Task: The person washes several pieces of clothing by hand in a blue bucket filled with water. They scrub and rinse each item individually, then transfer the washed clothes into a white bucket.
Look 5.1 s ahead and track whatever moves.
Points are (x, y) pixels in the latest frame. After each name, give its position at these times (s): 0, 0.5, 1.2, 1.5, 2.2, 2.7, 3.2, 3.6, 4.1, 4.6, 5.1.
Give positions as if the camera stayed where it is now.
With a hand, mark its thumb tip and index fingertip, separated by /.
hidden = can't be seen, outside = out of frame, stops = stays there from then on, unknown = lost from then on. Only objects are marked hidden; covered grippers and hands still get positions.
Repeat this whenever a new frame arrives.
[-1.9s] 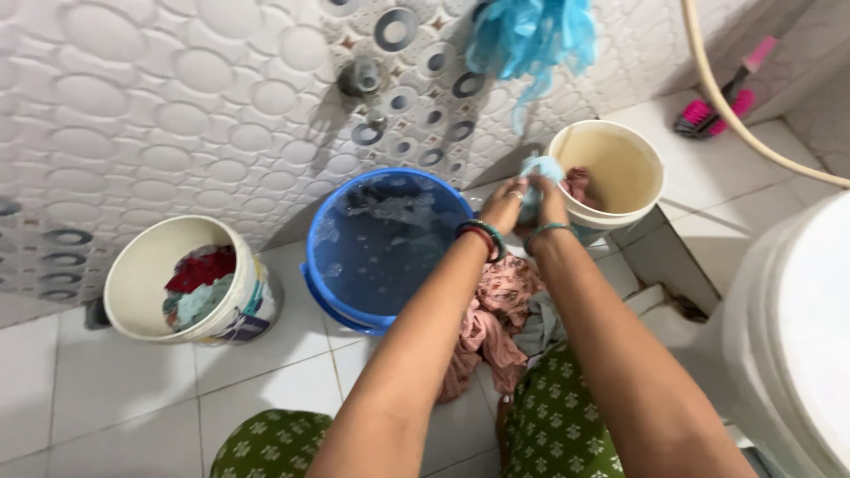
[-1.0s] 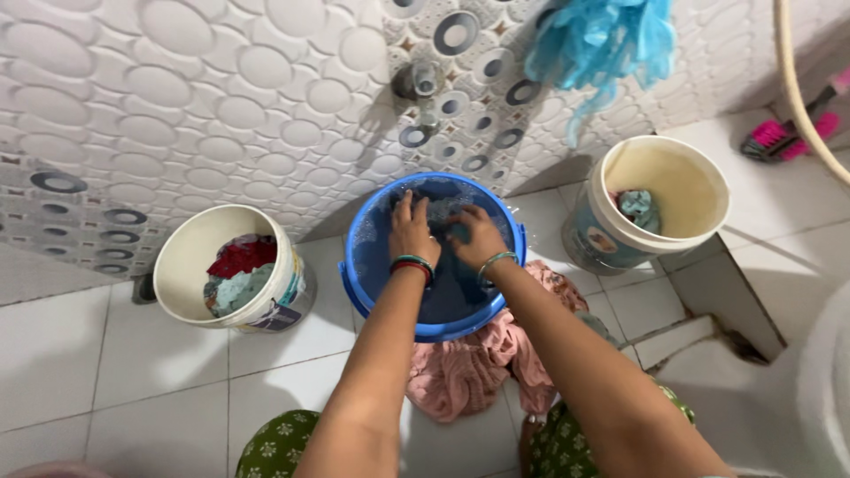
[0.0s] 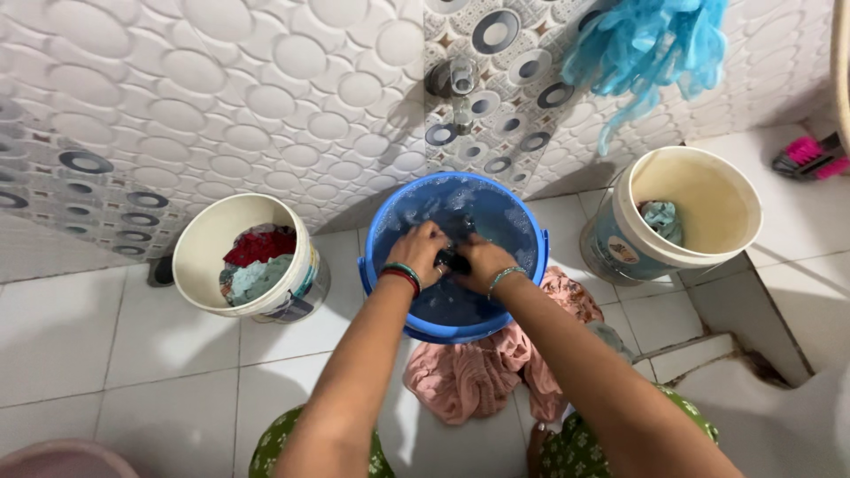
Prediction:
black garment: (454, 260) (459, 262) (429, 271) (458, 257) (458, 266) (458, 271) (473, 198) (482, 251) (469, 250) (474, 240) (482, 265)
left hand: (443, 272)/(446, 247) (433, 253)/(409, 234) (421, 193)/(393, 200) (444, 265)/(424, 215) (443, 282)/(441, 267) (460, 191)/(449, 183) (480, 245)/(461, 217) (455, 229)/(450, 201) (463, 204)/(446, 194) (430, 237)/(418, 196) (459, 228)/(484, 213)
right hand: (455, 279)/(457, 252) (507, 271)/(513, 247) (476, 249)/(475, 229) (482, 237)/(490, 215) (479, 301)/(483, 294) (449, 253)/(449, 236) (481, 167)/(474, 173) (518, 242)/(514, 225) (473, 256)/(459, 245) (486, 239)/(476, 259) (461, 285)/(463, 304)

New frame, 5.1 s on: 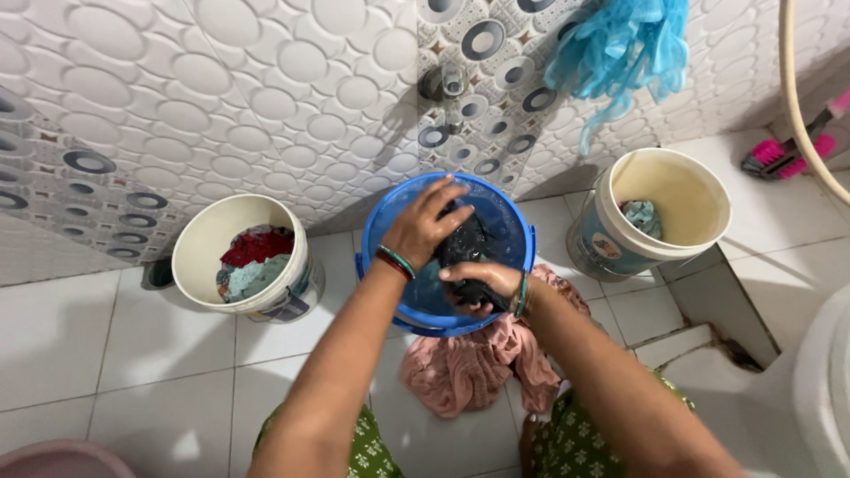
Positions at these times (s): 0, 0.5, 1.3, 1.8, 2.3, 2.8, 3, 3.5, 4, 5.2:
black garment: (466, 250) (459, 231) (471, 237) (577, 214) (634, 204) (599, 227) stops
black garment: hidden hidden hidden (480, 218) (480, 218) (480, 218) (480, 218) (480, 218) (473, 249) (472, 219)
white bucket with teal label: (655, 211) (655, 211) (655, 211) (655, 211) (655, 211) (655, 207) (637, 212) (627, 222) stops
left hand: (446, 220)/(468, 204) (438, 244)/(445, 220) (483, 255)/(469, 238) (575, 213)/(564, 179) (625, 217)/(634, 187) (595, 237)/(603, 212) (580, 236)/(587, 212) (464, 242)/(465, 219) (454, 267)/(450, 233) (445, 215)/(419, 203)
right hand: (447, 272)/(450, 291) (476, 237)/(478, 229) (487, 236)/(481, 216) (594, 214)/(588, 209) (657, 203)/(665, 203) (611, 240)/(620, 221) (602, 243)/(602, 233) (488, 248)/(487, 226) (468, 258)/(469, 245) (508, 192)/(511, 184)

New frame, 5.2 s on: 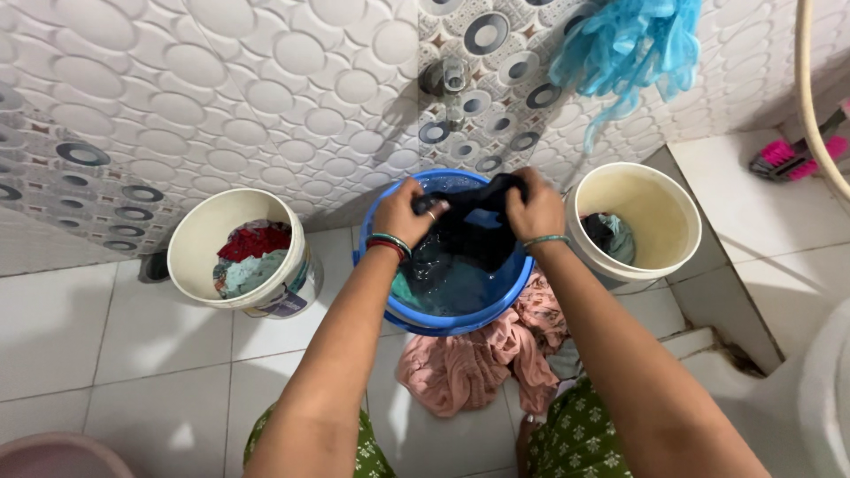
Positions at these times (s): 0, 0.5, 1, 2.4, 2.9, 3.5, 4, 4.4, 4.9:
black garment: (471, 219) (451, 274) (447, 231) (461, 250) (469, 232) (466, 243) (490, 240) (484, 273) (472, 237)
left hand: (444, 214)/(419, 203) (425, 277)/(428, 256) (388, 226)/(383, 211) (454, 291)/(438, 243) (443, 239)/(438, 217) (465, 210)/(462, 205) (452, 234)/(487, 212) (464, 242)/(496, 224) (456, 238)/(460, 223)
right hand: (509, 193)/(512, 185) (480, 280)/(472, 268) (510, 241)/(514, 243) (459, 262)/(469, 238) (503, 237)/(502, 218) (454, 250)/(452, 253) (480, 244)/(481, 257) (454, 270)/(458, 266) (475, 245)/(481, 232)

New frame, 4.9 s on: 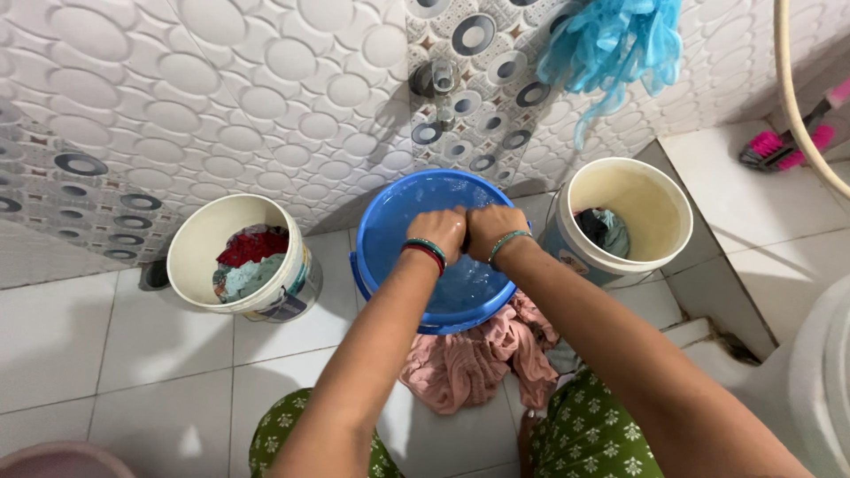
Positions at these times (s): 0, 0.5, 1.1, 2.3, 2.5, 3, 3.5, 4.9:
black garment: (466, 235) (464, 225) (471, 223) (452, 227) (467, 223) (503, 213) (610, 224) (610, 224)
left hand: (450, 237)/(454, 221) (470, 238)/(464, 224) (481, 236)/(478, 226) (449, 197)/(455, 197) (451, 196)/(452, 196) (485, 192)/(480, 212) (544, 202)/(550, 206) (434, 273)/(427, 260)
right hand: (468, 242)/(474, 229) (472, 211)/(465, 203) (475, 212)/(467, 201) (439, 268)/(454, 260) (441, 271)/(455, 256) (495, 223)/(499, 227) (583, 187)/(566, 188) (442, 269)/(441, 250)

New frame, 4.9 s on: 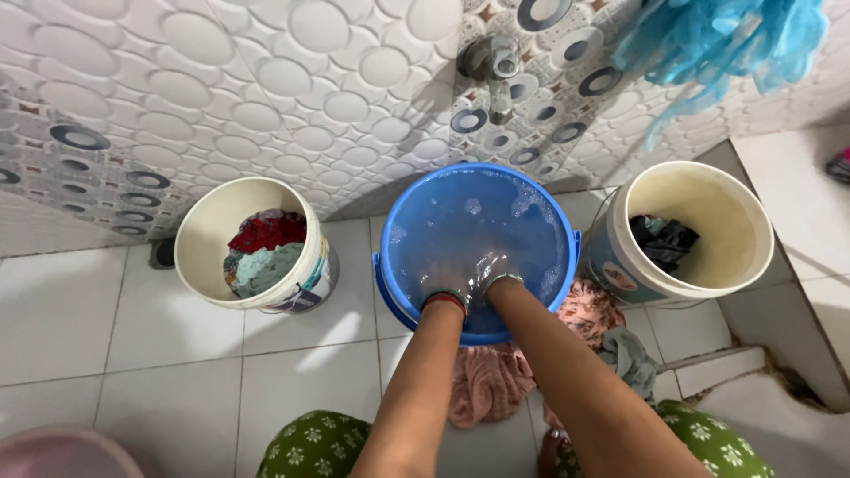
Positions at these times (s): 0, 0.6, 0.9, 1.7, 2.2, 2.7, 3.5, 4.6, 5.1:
green garment: hidden hidden hidden (490, 243) (509, 237) (501, 244) (498, 236) (484, 246) (484, 239)
left hand: (464, 281)/(457, 264) (440, 270)/(437, 244) (438, 271)/(437, 248) (453, 261)/(450, 223) (454, 232)/(449, 223) (459, 224)/(449, 191) (448, 228)/(446, 214) (471, 269)/(449, 261) (459, 260)/(444, 248)
right hand: (471, 275)/(472, 252) (454, 258)/(455, 243) (459, 275)/(462, 257) (511, 220)/(509, 212) (534, 199)/(536, 182) (534, 231)/(547, 201) (516, 185)/(514, 169) (502, 281)/(512, 267) (503, 279)/(510, 264)

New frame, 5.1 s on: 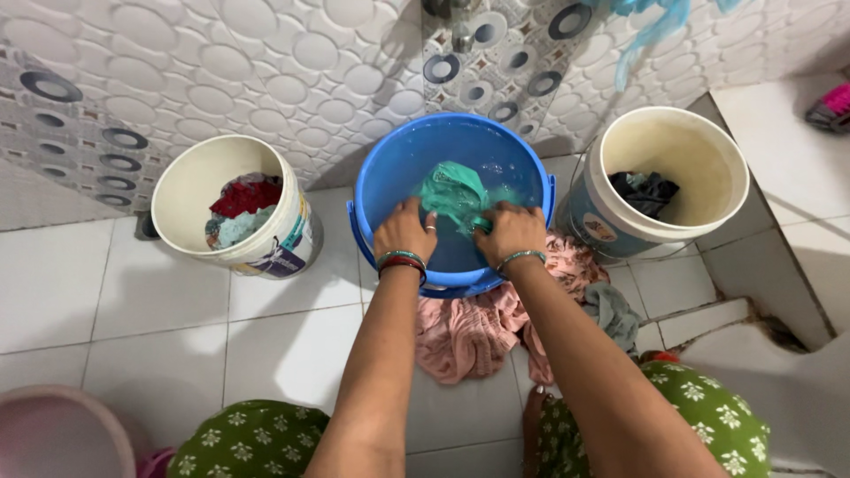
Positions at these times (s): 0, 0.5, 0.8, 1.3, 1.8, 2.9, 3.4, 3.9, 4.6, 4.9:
green garment: (456, 194) (450, 203) (453, 206) (449, 206) (445, 208) (451, 196) (455, 235) (428, 231) (442, 210) (445, 199)
left hand: (431, 214)/(416, 205) (428, 221)/(421, 207) (427, 236)/(427, 196) (414, 209)/(405, 189) (395, 164)/(382, 149) (388, 141)/(398, 102) (445, 214)/(451, 181) (443, 258)/(448, 235) (365, 171)/(369, 134) (373, 170)/(375, 135)
right hand: (475, 233)/(483, 219) (478, 240)/(477, 229) (453, 248)/(438, 241) (485, 163)/(458, 155) (520, 142)/(515, 134) (552, 161)/(536, 150) (474, 209)/(458, 207) (467, 249)/(456, 238) (515, 204)/(526, 186) (525, 177)/(529, 176)

